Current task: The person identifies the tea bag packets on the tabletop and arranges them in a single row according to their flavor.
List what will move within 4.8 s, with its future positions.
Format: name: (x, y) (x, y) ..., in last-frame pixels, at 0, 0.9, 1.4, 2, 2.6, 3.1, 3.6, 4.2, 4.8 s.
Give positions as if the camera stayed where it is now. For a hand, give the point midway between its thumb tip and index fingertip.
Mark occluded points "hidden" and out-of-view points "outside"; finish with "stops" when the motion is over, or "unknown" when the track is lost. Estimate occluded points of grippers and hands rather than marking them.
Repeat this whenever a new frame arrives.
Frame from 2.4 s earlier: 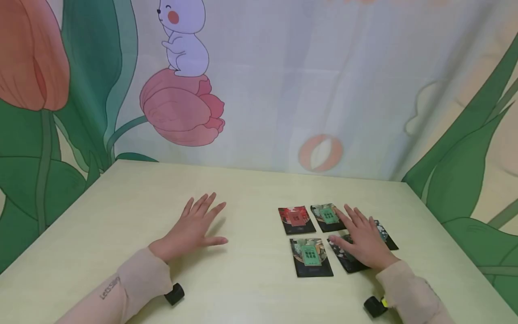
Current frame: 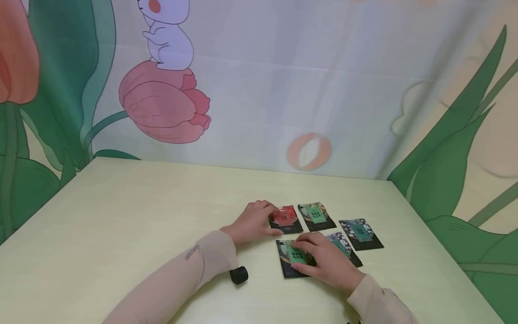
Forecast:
red and black tea packet: (285, 220) (279, 221) (270, 224) (262, 227) (254, 232) (248, 237) (242, 242) (235, 250) (229, 254)
left hand: (279, 217) (274, 220) (264, 223) (256, 226) (248, 230) (242, 236) (238, 241) (232, 249) (224, 253)

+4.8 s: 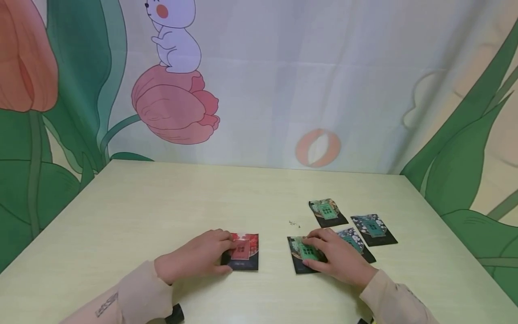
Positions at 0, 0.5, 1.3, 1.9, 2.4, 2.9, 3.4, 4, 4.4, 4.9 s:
green and black tea packet: (308, 255) (308, 254) (304, 251) (295, 251) (290, 251) (285, 252) (279, 253) (272, 254) stops
right hand: (298, 245) (298, 244) (293, 241) (286, 241) (280, 240) (276, 242) (270, 243) (264, 243) (273, 232) (287, 216)

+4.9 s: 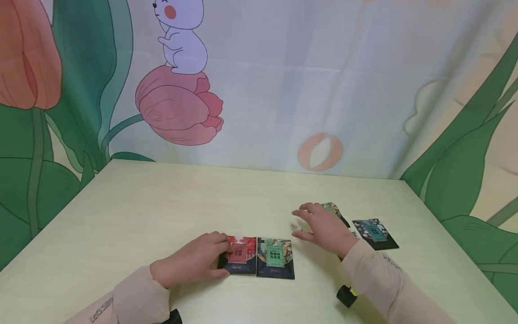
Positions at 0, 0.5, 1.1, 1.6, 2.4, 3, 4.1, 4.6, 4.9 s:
green and black tea packet: (331, 214) (331, 214) (329, 216) (328, 216) (323, 218) (316, 223) (310, 237) (310, 245) (311, 250)
right hand: (290, 219) (305, 212) (316, 210) (317, 211) (312, 213) (306, 219) (301, 233) (301, 239) (302, 243)

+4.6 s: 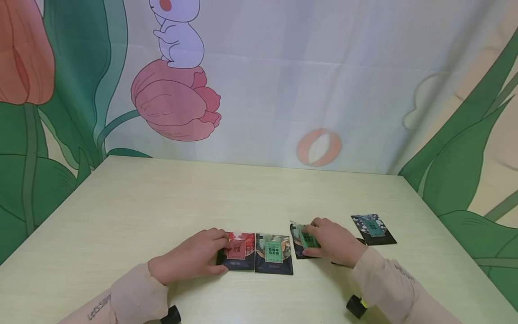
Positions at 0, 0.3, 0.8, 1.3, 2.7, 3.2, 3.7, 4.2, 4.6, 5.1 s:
green and black tea packet: (308, 241) (309, 246) (310, 252) stops
right hand: (300, 235) (301, 239) (301, 246) (307, 243) (336, 247) (336, 247) (336, 244) (336, 240) (335, 241) (332, 243)

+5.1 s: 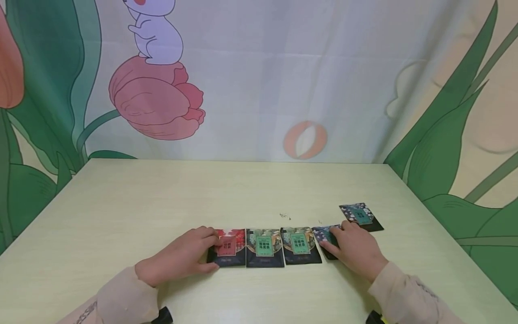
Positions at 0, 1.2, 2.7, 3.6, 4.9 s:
right hand: (322, 234) (339, 215) (341, 213) (341, 219) unknown

